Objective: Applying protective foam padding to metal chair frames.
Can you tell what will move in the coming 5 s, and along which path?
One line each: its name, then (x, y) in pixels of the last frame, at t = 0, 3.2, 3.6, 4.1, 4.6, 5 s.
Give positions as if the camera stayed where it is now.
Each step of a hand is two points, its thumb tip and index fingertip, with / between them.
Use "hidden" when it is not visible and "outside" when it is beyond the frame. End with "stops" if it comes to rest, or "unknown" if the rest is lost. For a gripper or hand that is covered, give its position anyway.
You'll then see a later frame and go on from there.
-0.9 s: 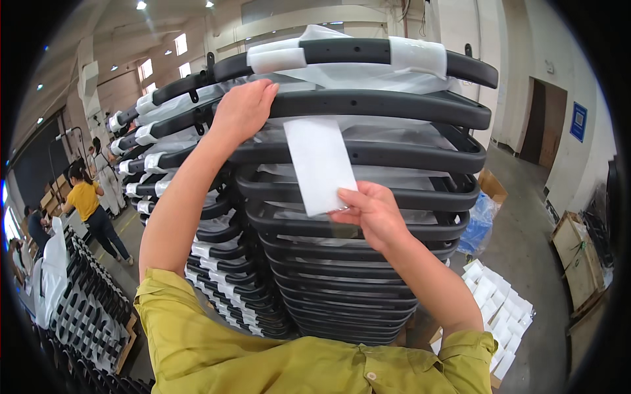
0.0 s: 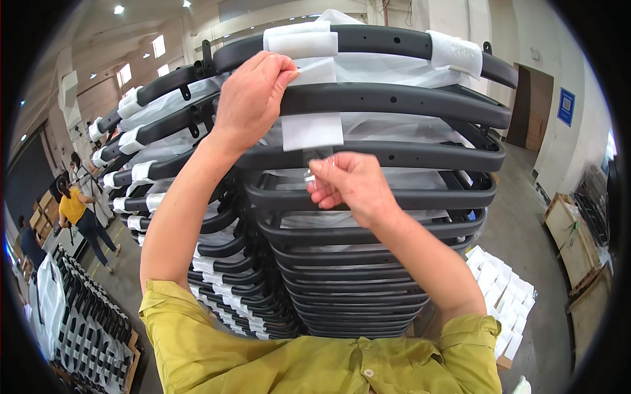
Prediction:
white foam sheet: (312, 123) (313, 100) stops
white foam sheet: hidden (468, 292) (461, 283) (437, 161) (427, 128) (442, 105)
right hand: (314, 162)/(313, 177) (478, 304)/(480, 299) (498, 291)/(502, 281) (457, 191)/(443, 189) (431, 168)/(425, 169) (450, 131)/(443, 139)

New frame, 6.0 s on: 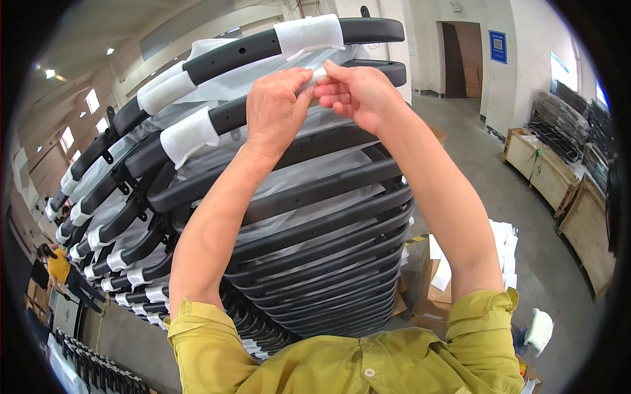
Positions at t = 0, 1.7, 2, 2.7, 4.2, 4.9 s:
white foam sheet: (317, 75) hidden hidden (315, 88) stops
white foam sheet: hidden (454, 295) (451, 272) (313, 290) (235, 173) (231, 168)
right hand: (329, 64)/(321, 81) (454, 301)/(461, 298) (456, 275)/(455, 274) (343, 314)/(342, 295) (248, 210)/(252, 221) (246, 152)/(239, 172)

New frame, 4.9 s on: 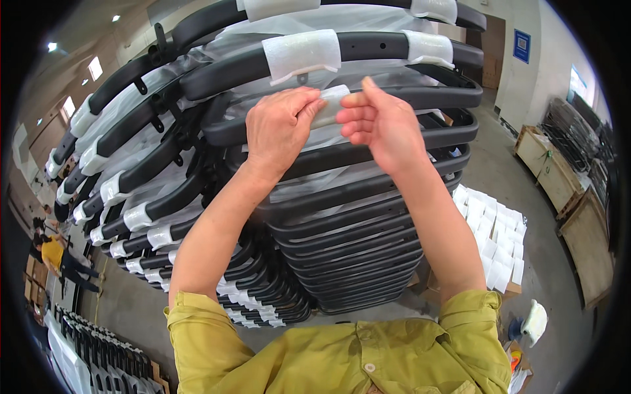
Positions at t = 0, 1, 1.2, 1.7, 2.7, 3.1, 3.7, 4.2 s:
white foam sheet: (330, 103) hidden hidden hidden hidden (299, 110) stops
white foam sheet: hidden (470, 245) (470, 245) (463, 247) (476, 230) (487, 230) (442, 193) (406, 127)
right hand: (359, 88)/(342, 107) (459, 257)/(455, 263) (456, 262)/(462, 265) (453, 263)/(459, 264) (460, 250)/(457, 247) (487, 253)/(480, 235) (455, 214)/(442, 208) (423, 137)/(413, 134)

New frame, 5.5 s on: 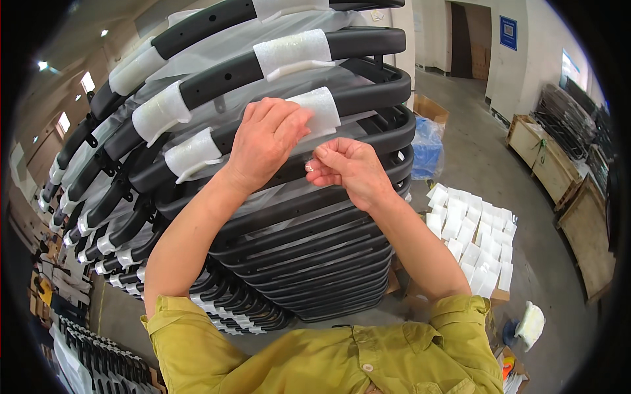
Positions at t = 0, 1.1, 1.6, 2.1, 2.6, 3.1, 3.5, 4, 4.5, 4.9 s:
white foam sheet: hidden hidden (468, 283) (461, 282) (466, 281) (382, 282) (291, 279) (243, 205) (232, 201) (239, 190)
left hand: (303, 133)/(308, 113) (290, 89)/(284, 74) unknown
right hand: (320, 145)/(316, 156) (418, 226)/(408, 239) (458, 291)/(456, 295) (457, 288)/(463, 283) (463, 276)/(466, 277) (398, 295)/(399, 288) (323, 298)/(321, 291) (257, 221)/(257, 217) (248, 223)/(251, 234) (255, 220)/(256, 231)

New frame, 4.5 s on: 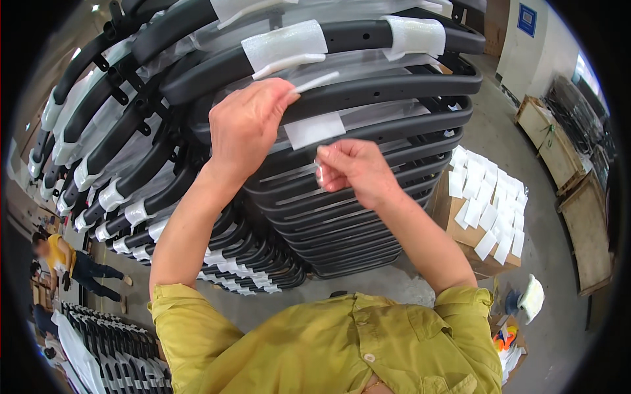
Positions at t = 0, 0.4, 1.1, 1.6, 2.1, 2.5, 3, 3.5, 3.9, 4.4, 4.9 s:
white foam sheet: (314, 116) (317, 107) (308, 103) (301, 104) stops
white foam sheet: (485, 245) (485, 245) (485, 245) (485, 245) (485, 245) (477, 251) (492, 234) (456, 209) (418, 162) (402, 108) (404, 92)
left hand: (288, 97)/(285, 87) (314, 128)/(305, 111) (309, 119)/(304, 90) (286, 88)/(281, 76) (239, 108)/(243, 79) (188, 132)/(188, 99) (239, 117)/(229, 77) (444, 208)/(442, 200) (405, 96)/(404, 81) (392, 67)/(371, 72) (387, 84)/(385, 74)
right hand: (322, 148)/(321, 164) (330, 145)/(326, 161) (323, 77)/(309, 104) (410, 157)/(392, 175) (472, 217)/(464, 225) (476, 266)/(477, 272) (482, 242)/(481, 241) (479, 220)/(474, 211) (444, 183)/(435, 185) (419, 122)/(410, 124) (413, 112)/(402, 114)

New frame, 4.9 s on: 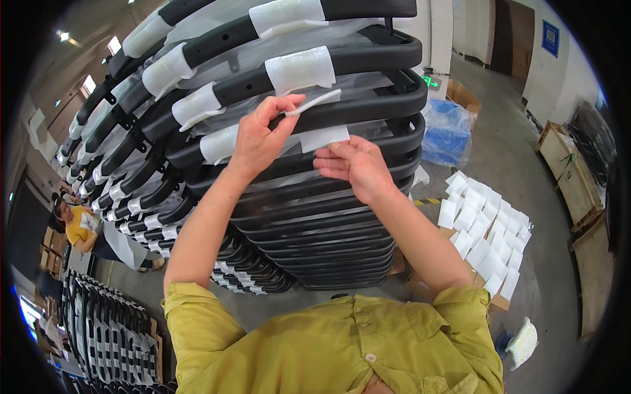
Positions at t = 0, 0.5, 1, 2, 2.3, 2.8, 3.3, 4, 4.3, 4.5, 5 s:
white foam sheet: (322, 123) (324, 113) (323, 113) (332, 162) (326, 164) (319, 138) (320, 125) (319, 113) (328, 117) stops
left hand: (296, 119)/(292, 110) (319, 129)/(316, 107) (317, 127)/(323, 100) (301, 110)/(298, 100) (288, 108)/(276, 110) (300, 109)/(293, 109) (303, 138)/(303, 121) (318, 131)/(312, 105) (316, 109)/(310, 106) (290, 96)/(285, 89) (226, 117)/(238, 100)
right hand: (334, 142)/(328, 144) (336, 157)/(335, 156) (365, 157)/(361, 155) (349, 180)/(340, 183) (344, 175)/(337, 178) (325, 169)/(323, 166) (327, 157)/(328, 175) (330, 103)/(318, 119) (375, 174)/(364, 187) (401, 233)/(393, 240) (478, 299)/(488, 304)

